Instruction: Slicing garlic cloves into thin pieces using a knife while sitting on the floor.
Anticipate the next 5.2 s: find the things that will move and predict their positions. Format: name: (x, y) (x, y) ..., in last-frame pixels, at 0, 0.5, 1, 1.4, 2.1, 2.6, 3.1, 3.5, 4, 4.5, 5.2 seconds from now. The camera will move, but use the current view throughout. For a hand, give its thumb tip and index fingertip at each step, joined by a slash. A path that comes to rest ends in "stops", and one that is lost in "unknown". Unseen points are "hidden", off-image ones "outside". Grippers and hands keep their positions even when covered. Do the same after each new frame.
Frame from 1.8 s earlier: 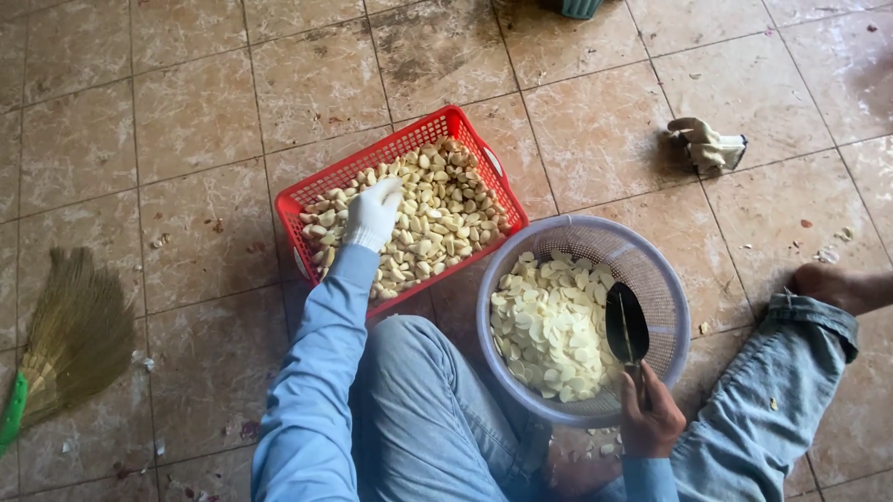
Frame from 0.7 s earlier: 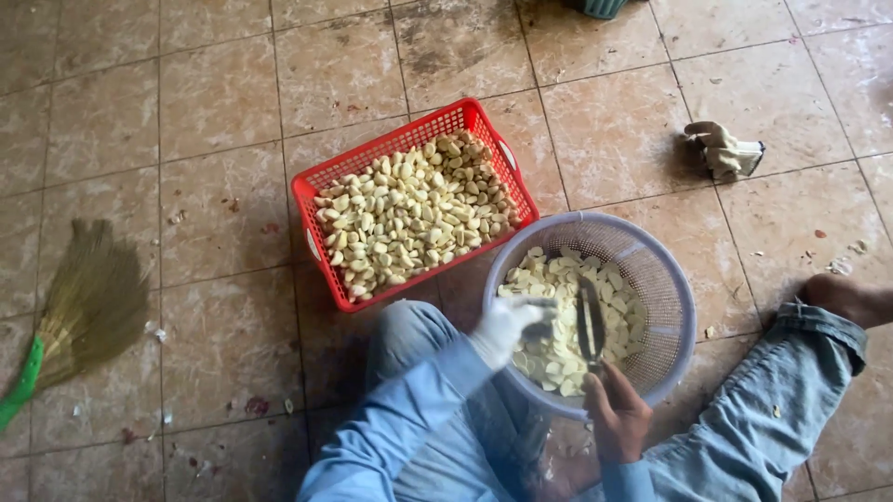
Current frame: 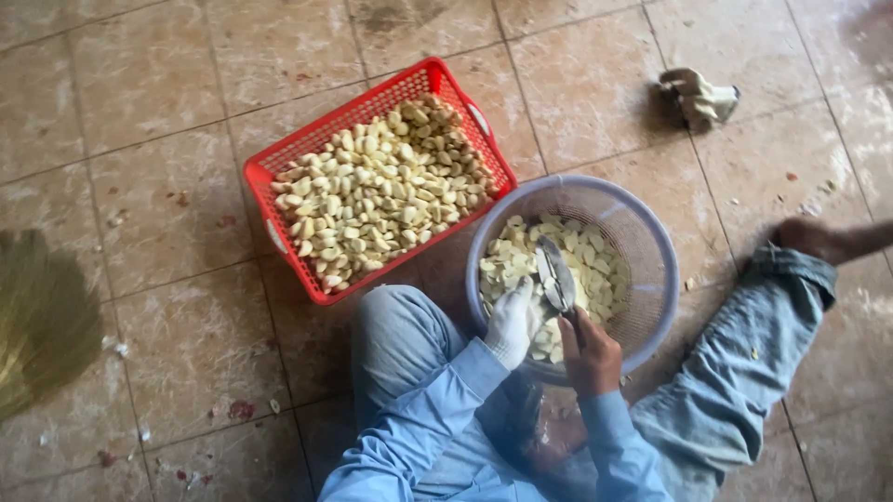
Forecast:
dark-bladed slicing knife: (558, 286) (549, 294) (564, 293) (547, 299) (555, 296) (576, 294) (585, 285) (594, 286) (600, 288) (599, 291) (566, 277)
peeled garlic clove: (539, 286) (529, 284) (540, 287) (527, 286) (539, 287) (550, 285) (557, 293) hidden hidden hidden hidden
peeled garlic clove: hidden hidden hidden hidden hidden hidden hidden hidden hidden (442, 211) (537, 279)
left hand: (531, 269)/(541, 289) (529, 273)/(528, 262) (535, 286)/(538, 271) (530, 269)/(529, 261) (527, 247)/(547, 262) (525, 242)/(551, 267) (532, 255)/(565, 279) (584, 307)/(587, 277) (424, 212)/(416, 207) (442, 224)/(444, 209) (531, 265)/(537, 282)
right hand: (559, 328)/(572, 313) (556, 335)/(567, 320) (567, 329)/(578, 314) (558, 336)/(568, 320) (564, 339)/(574, 321) (580, 333)/(591, 318) (589, 325)/(603, 308) (603, 327)/(616, 310) (608, 330)/(625, 309) (604, 335)/(621, 312) (567, 317)/(580, 301)

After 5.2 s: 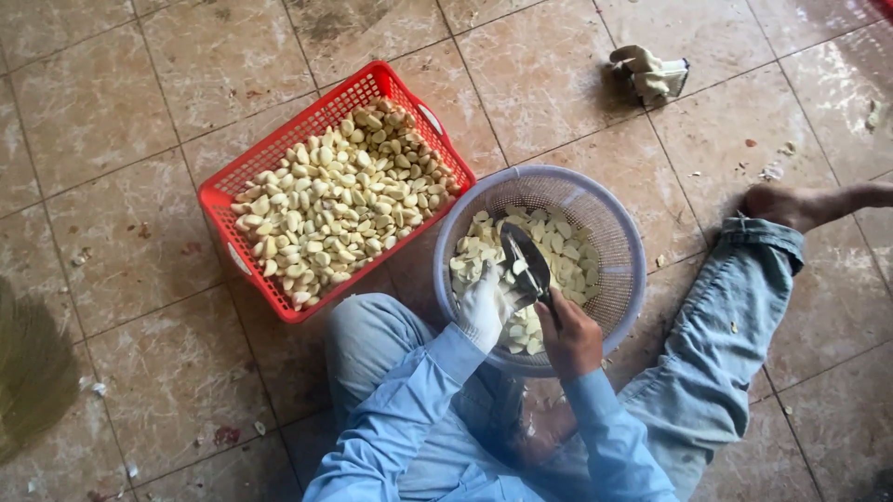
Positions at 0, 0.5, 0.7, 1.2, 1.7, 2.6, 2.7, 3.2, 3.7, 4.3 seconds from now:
dark-bladed slicing knife: (530, 269) (526, 277) (533, 271) (534, 266) (548, 262) (534, 277) (532, 276) (554, 267) (573, 270) (573, 273)
peeled garlic clove: (505, 273) (509, 276) (516, 273) (519, 267) (527, 270) (517, 272) (514, 275) (522, 279) hidden hidden
left hand: (496, 260)/(506, 275) (506, 276)/(507, 266) (501, 246)/(515, 257) (505, 249)/(519, 268) (504, 260)/(519, 262) (497, 262)/(511, 253) (493, 245)/(516, 253) (537, 288)/(529, 275) (502, 304)/(499, 299) (382, 207)/(387, 202)
right hand: (535, 308)/(547, 291) (534, 314)/(545, 300) (537, 309)/(549, 295) (541, 305)/(552, 290) (549, 300)/(562, 288) (544, 315)/(553, 300) (542, 316)/(552, 300) (562, 305)/(576, 287) (584, 310)/(595, 288) (581, 312)/(598, 289)

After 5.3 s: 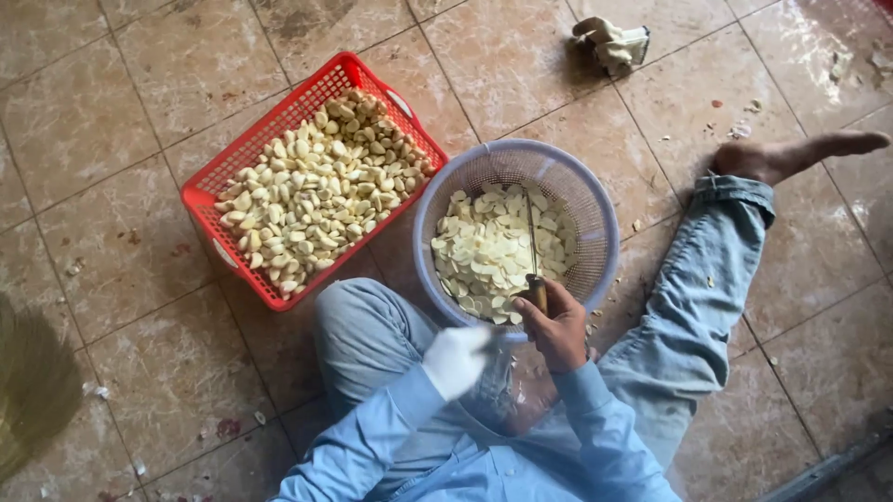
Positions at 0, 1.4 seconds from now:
dark-bladed slicing knife: (534, 257) (497, 258)
left hand: (490, 350)/(496, 339) (461, 250)/(476, 245)

